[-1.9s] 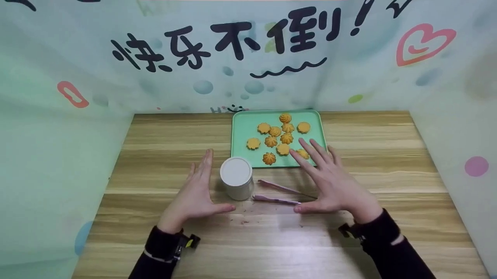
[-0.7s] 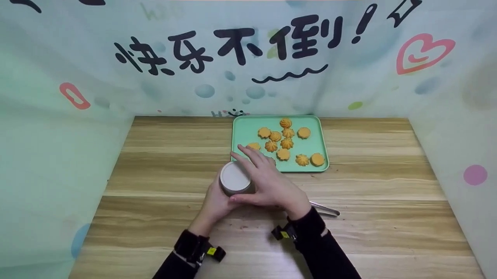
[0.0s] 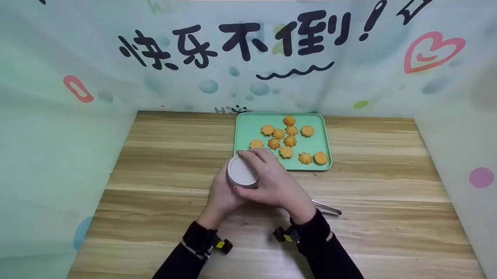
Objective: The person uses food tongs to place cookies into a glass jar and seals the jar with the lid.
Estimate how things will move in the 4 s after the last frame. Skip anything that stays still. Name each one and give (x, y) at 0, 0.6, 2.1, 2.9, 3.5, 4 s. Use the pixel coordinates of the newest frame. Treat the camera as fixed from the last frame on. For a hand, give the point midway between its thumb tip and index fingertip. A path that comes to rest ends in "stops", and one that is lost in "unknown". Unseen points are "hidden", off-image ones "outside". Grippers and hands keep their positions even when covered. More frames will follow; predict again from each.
clear glass jar: (244, 184) (259, 182) (266, 195) (268, 189) (268, 190) (269, 194)
white jar lid: (243, 171) (266, 174) (278, 190) (282, 183) (281, 186) (282, 189)
left hand: (245, 167) (269, 170) (279, 190) (277, 184) stops
right hand: (235, 165) (253, 165) (264, 185) (271, 179) (271, 180) (270, 185)

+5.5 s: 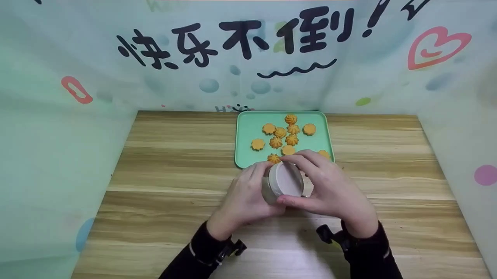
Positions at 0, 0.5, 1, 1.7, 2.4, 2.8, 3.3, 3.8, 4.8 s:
clear glass jar: (274, 187) (274, 190) (274, 188) (273, 188) (273, 187) (273, 188) (272, 187) (272, 185) (248, 184)
white jar lid: (287, 181) (287, 185) (287, 181) (286, 184) (286, 182) (287, 182) (288, 182) (290, 180) (307, 166)
left hand: (279, 180) (281, 183) (278, 182) (279, 183) (278, 182) (278, 182) (279, 183) (276, 181) (253, 180)
right hand: (279, 175) (281, 183) (277, 174) (279, 181) (279, 173) (278, 178) (279, 180) (286, 176) (303, 160)

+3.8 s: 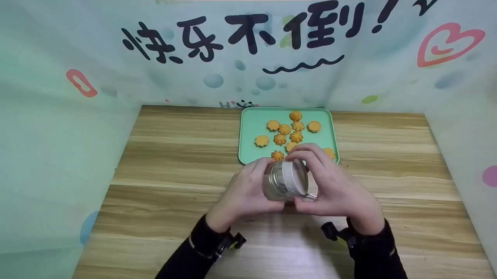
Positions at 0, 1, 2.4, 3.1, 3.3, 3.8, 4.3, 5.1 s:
clear glass jar: (276, 182) (252, 181) (250, 183) (248, 181) (247, 180) (246, 178) (250, 178) (268, 176)
white jar lid: (295, 177) (312, 164) (353, 145) stops
pink food tongs: (309, 198) (309, 198) (309, 198) (309, 198) (309, 198) (295, 197) (309, 166) (312, 135)
left hand: (280, 178) (257, 176) (254, 179) (253, 177) (253, 176) (253, 174) (257, 175) (275, 172)
right hand: (291, 174) (307, 158) (353, 140) (307, 175) (299, 191) (298, 191) (314, 165) (315, 139)

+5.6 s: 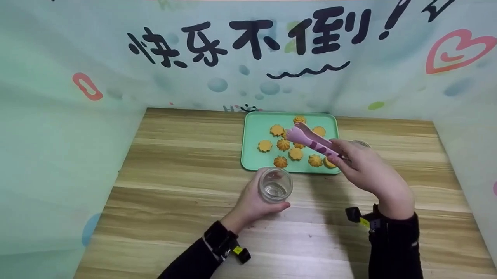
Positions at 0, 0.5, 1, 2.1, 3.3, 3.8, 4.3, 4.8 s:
pink food tongs: (321, 145) (321, 155) (321, 158) (319, 161) (311, 184) (309, 186) (309, 185) (312, 175)
golden flower-shaped cookie: (296, 154) (296, 154) (296, 154) (295, 154) (276, 180) (275, 183) (276, 192) (277, 191)
right hand: (326, 145) (324, 152) (322, 154) (322, 158) (316, 182) (310, 183) (310, 182) (317, 173)

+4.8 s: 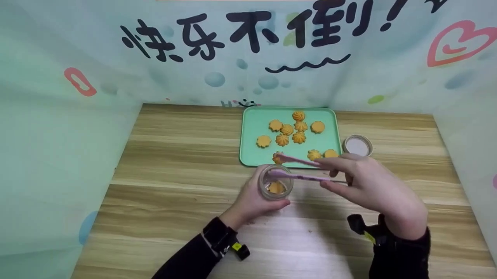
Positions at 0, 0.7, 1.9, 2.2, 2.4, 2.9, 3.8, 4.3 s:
pink food tongs: (312, 171) (339, 133) (335, 139) (336, 137) (335, 137) (334, 131) (313, 179) (314, 180)
golden flower-shaped cookie: (318, 126) (318, 126) (319, 126) (320, 125) (320, 125) (315, 116) (276, 177) (278, 176)
right hand: (317, 169) (342, 131) (339, 135) (337, 134) (337, 135) (335, 129) (323, 177) (321, 178)

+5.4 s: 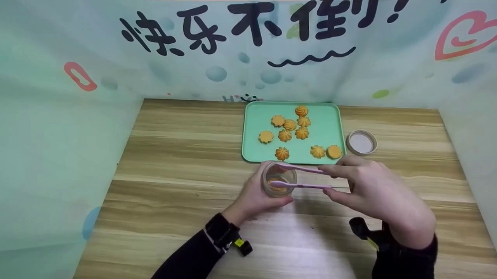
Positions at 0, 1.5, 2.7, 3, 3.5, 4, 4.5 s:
pink food tongs: (313, 178) (350, 153) (352, 158) (349, 154) (331, 151) (314, 171) (313, 175)
golden round cookie: (334, 152) (334, 152) (330, 150) (324, 145) (299, 140) (278, 165) (279, 171)
right hand: (319, 175) (357, 156) (359, 160) (354, 155) (341, 155) (325, 172) (323, 175)

